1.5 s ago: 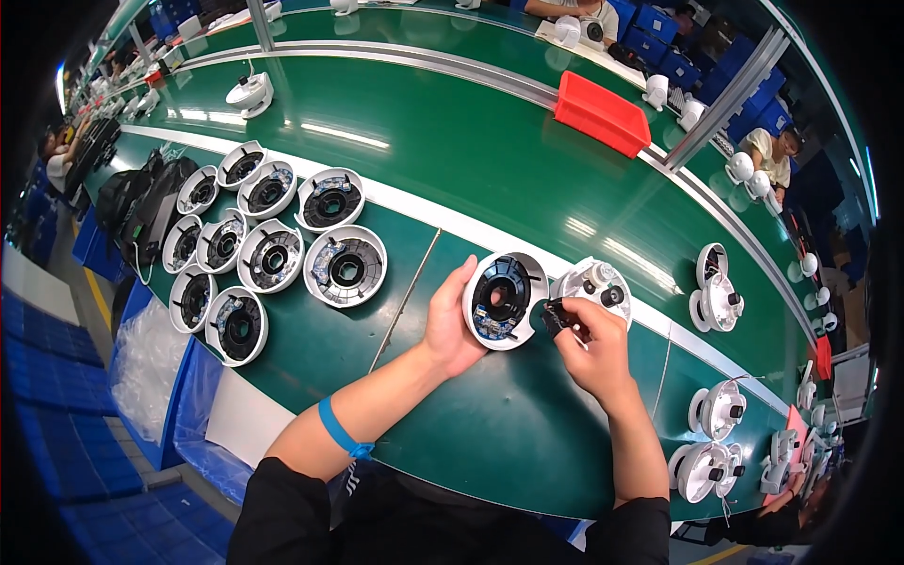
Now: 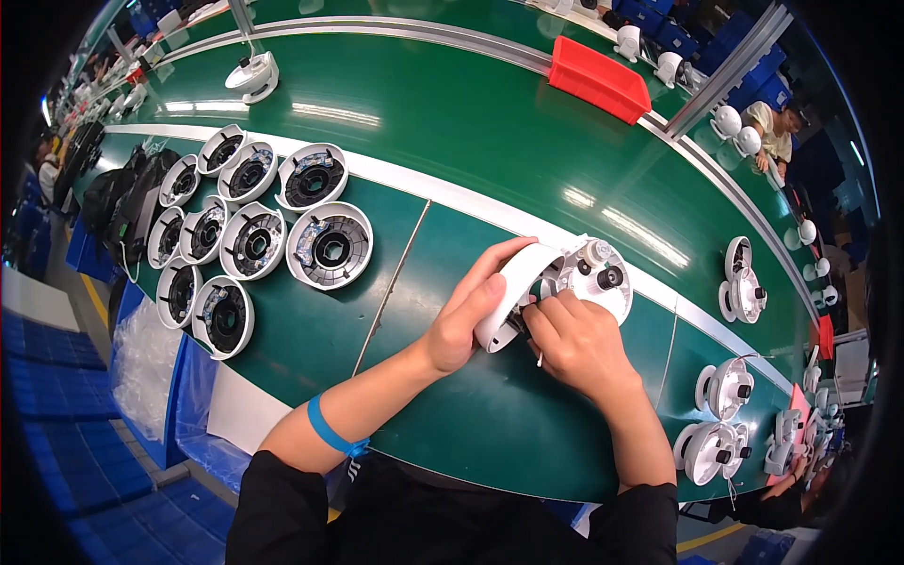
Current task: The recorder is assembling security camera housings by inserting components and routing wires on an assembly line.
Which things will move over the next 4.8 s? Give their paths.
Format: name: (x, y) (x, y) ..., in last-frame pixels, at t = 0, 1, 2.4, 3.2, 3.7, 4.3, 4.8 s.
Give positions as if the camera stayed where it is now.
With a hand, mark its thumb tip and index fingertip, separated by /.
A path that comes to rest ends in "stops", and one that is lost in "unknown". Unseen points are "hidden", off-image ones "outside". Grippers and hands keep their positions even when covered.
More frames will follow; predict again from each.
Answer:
white round camera housing with black insert: (514, 295) (623, 310) (551, 296) (558, 295) (559, 285) (579, 298) (572, 298)
left hand: (498, 276)/(531, 242) (539, 257)/(594, 258) (513, 258)/(551, 243) (537, 292)/(548, 237) (509, 235)/(557, 234) (564, 283)/(567, 236) (563, 290)/(562, 240)
right hand: (539, 327)/(538, 314) (617, 352)/(618, 321) (548, 353)/(548, 329) (546, 339)/(546, 328) (590, 312)/(586, 290) (559, 354)/(563, 331) (562, 345)/(562, 334)

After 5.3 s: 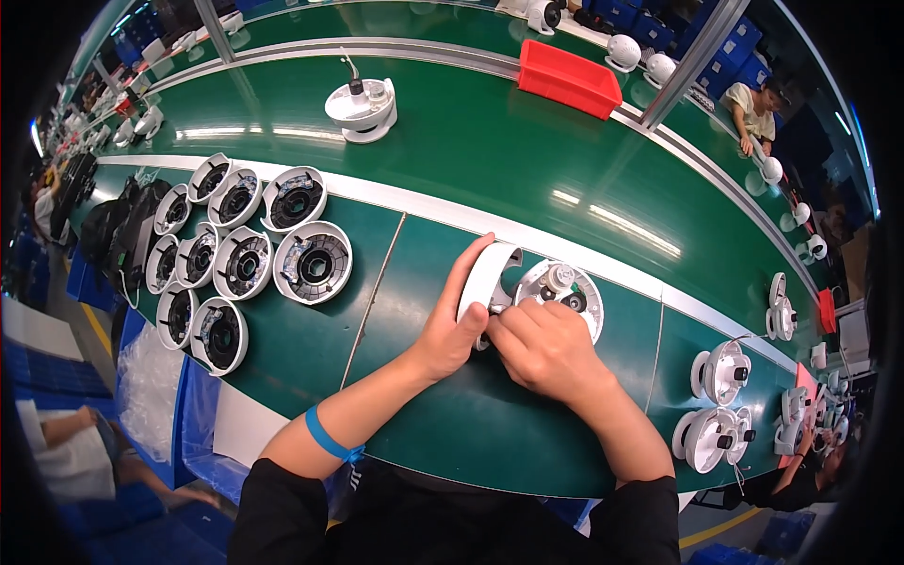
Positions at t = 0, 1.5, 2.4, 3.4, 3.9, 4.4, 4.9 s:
white round camera housing with black insert: (489, 290) (656, 181) stops
white round camera housing with black insert: (312, 263) (361, 297) (413, 296) (449, 267) stops
white camera base with lens and wires: (362, 109) (226, 92) (454, 392) (479, 267) stops
left hand: (495, 302)/(491, 238) (264, 324)/(245, 251) (291, 278)/(330, 278) (357, 226)/(423, 208) (370, 227)/(428, 210) (381, 227)/(439, 218) (383, 228)/(442, 223)
right hand: (508, 339)/(503, 327) (261, 53)/(269, 43) (533, 385)/(499, 343) (495, 298)/(493, 267) (485, 296)/(483, 271) (483, 301)/(477, 260) (507, 260)/(485, 244)

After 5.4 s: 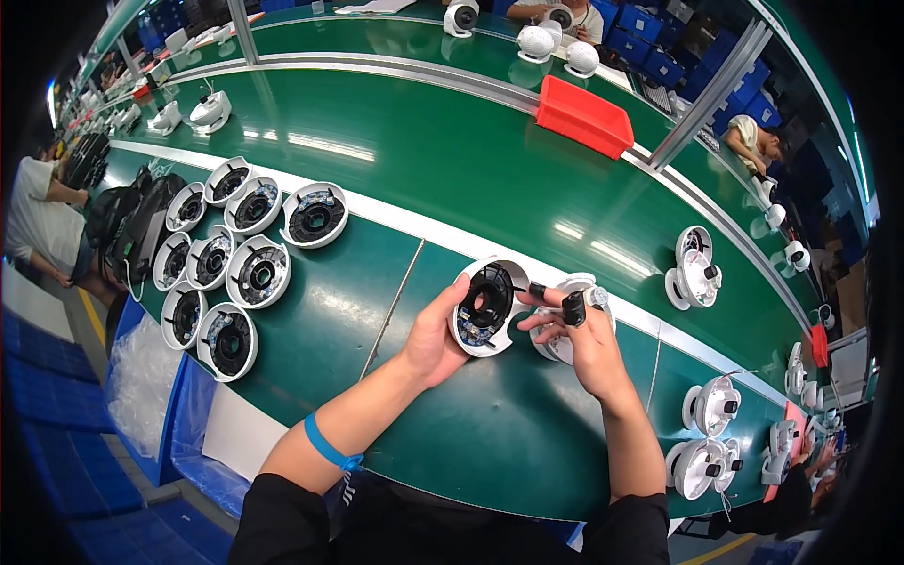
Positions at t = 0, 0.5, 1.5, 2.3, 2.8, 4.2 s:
white round camera housing with black insert: (489, 307) (485, 308) (472, 308) (467, 308) (465, 309) (469, 301)
left hand: (461, 272)/(504, 270) (459, 274)/(502, 274) (443, 278)/(488, 276) (445, 288)/(480, 266) (455, 329)/(480, 266) (444, 288)/(473, 260)
right hand: (555, 308)/(534, 289) (543, 329)/(534, 306) (519, 337)/(514, 320) (493, 353)/(493, 332) (488, 355)/(485, 336) (510, 334)/(498, 314)

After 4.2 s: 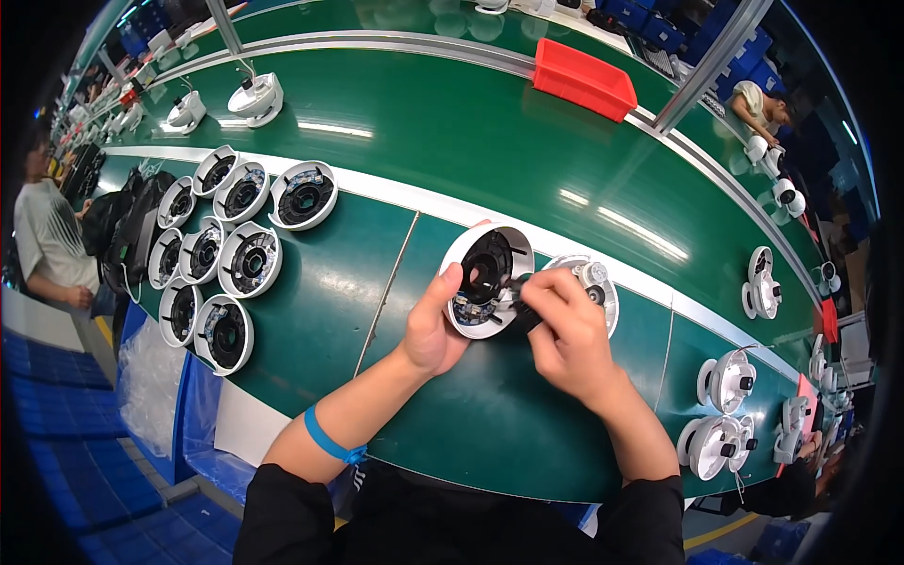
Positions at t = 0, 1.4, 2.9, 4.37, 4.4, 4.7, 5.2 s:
white round camera housing with black insert: (487, 280) (513, 289) (523, 301) (694, 202) (708, 212) stops
white round camera housing with black insert: (304, 195) (304, 195) (304, 195) (304, 195) (304, 195) (394, 269) (702, 327)
white camera base with lens and wires: (581, 294) (581, 294) (581, 294) (692, 240) (705, 249) (712, 244) (712, 244)
left hand: (457, 264)/(490, 228) (532, 326)/(527, 240) (577, 309)/(570, 256) (597, 341)/(576, 320) (585, 333)/(562, 314) (411, 267)/(450, 265) (683, 346)/(673, 336)
right hand: (538, 318)/(525, 294) (530, 347)/(533, 331) (577, 359)/(577, 348) (761, 279)/(767, 252) (770, 294)/(776, 264) (790, 467)/(816, 434) (762, 478)/(781, 460)

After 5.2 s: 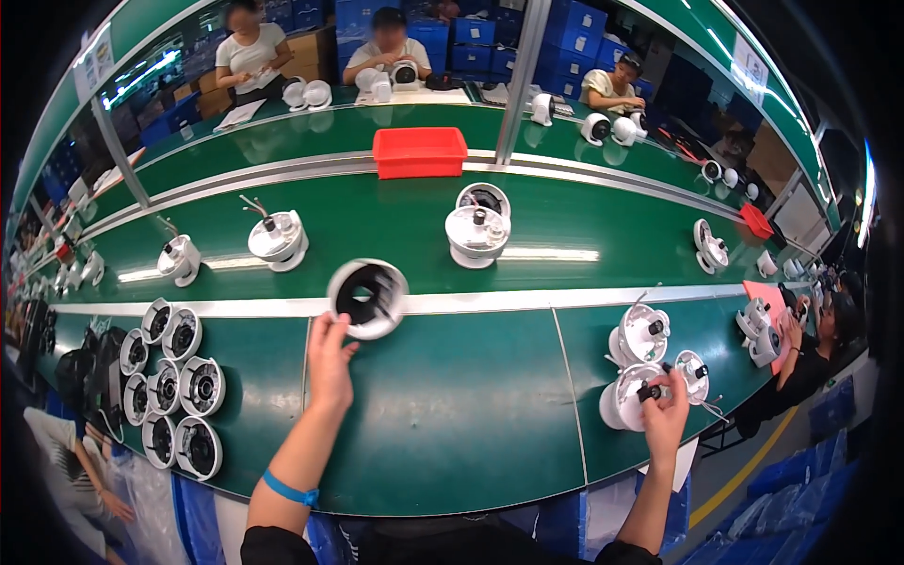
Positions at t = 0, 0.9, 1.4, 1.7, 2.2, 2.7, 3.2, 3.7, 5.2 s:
white round camera housing with black insert: (367, 298) (262, 320) (175, 316) (171, 311) (162, 308) (186, 312) (174, 306) (168, 301) (185, 306)
white camera base with lens and wires: (634, 397) (451, 316) (372, 327) stops
left hand: (339, 317)/(341, 315) (262, 313)/(310, 304) (220, 324)/(260, 302) (225, 329)/(256, 298) (229, 350)/(257, 300) (229, 316)/(261, 311) (233, 327)/(255, 296) (230, 330)/(254, 295) (236, 313)/(258, 295)
right hand: (644, 399)/(664, 368) (350, 345)/(347, 331) (282, 362)/(273, 345) (281, 356)/(269, 343) (278, 344)/(270, 338) (266, 349)/(253, 335) (269, 359)/(255, 340) (270, 354)/(264, 345) (265, 342)/(257, 331)

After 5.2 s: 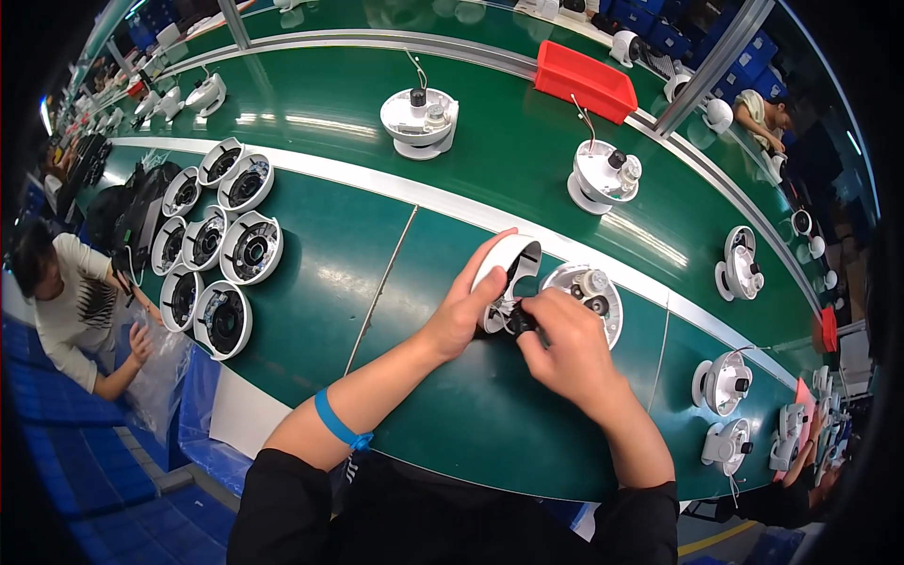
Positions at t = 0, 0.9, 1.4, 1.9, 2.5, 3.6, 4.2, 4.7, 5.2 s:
white round camera housing with black insert: (506, 282) (505, 275) (489, 252) (587, 169) (592, 129) stops
white round camera housing with black insert: (250, 249) (250, 249) (250, 249) (250, 249) (294, 241) (407, 248) (387, 265) (377, 268) (363, 237)
white camera base with lens and wires: (582, 304) (582, 304) (537, 307) (567, 213) (586, 179) stops
white camera base with lens and wires: (603, 175) (603, 175) (603, 175) (603, 175) (645, 246) (523, 284) stops
left hand: (498, 265)/(514, 232) (510, 292)/(518, 240) (462, 225)/(488, 227) (352, 305)/(372, 270) (312, 269)/(300, 259) (353, 219)/(384, 214) (288, 261)/(374, 202) (287, 319)/(364, 197) (278, 214)/(348, 189)
right hand: (532, 329)/(527, 308) (510, 329)/(511, 326) (552, 322)/(547, 295) (574, 202)/(568, 181) (656, 241)/(659, 220) (452, 305)/(448, 278) (387, 319)/(379, 294) (382, 293)/(380, 285) (354, 299)/(331, 263)

